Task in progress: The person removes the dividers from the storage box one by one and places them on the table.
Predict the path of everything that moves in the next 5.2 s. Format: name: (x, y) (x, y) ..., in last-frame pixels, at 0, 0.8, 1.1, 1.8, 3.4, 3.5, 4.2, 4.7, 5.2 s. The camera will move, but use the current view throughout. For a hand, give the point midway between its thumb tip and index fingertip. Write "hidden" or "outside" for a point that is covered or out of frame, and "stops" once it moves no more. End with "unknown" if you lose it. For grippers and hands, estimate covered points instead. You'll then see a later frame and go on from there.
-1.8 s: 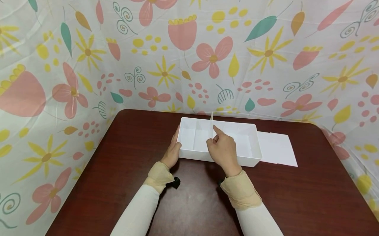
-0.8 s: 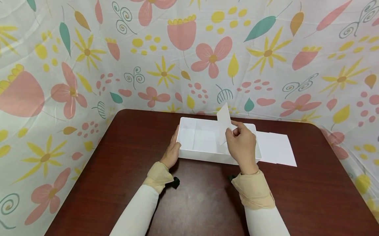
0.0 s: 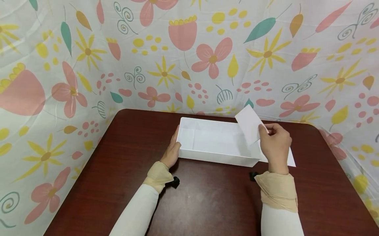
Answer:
white plastic divider: (250, 125) (288, 129) (299, 131) (305, 145) hidden (301, 150) stops
right hand: (268, 126) (308, 134) (317, 138) (322, 154) unknown

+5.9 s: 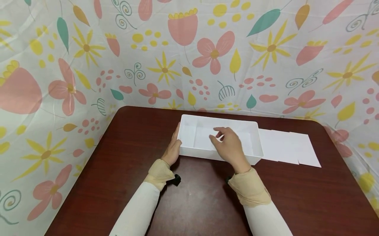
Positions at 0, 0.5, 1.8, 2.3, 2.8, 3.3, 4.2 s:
white plastic divider: (195, 132) (195, 132) (195, 131) (195, 128) (195, 124) (195, 122) (201, 120)
right hand: (218, 132) (200, 133) (200, 135) (200, 132) (202, 127) (203, 126) (213, 121)

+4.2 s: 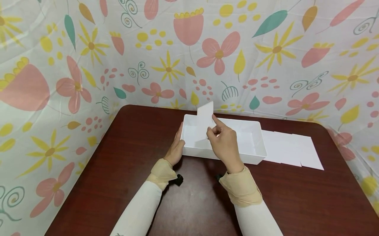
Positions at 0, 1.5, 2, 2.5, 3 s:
white plastic divider: (205, 121) (288, 152) (298, 179) (300, 187) (299, 188)
right hand: (217, 121) (306, 159) (317, 184) (317, 195) (315, 197)

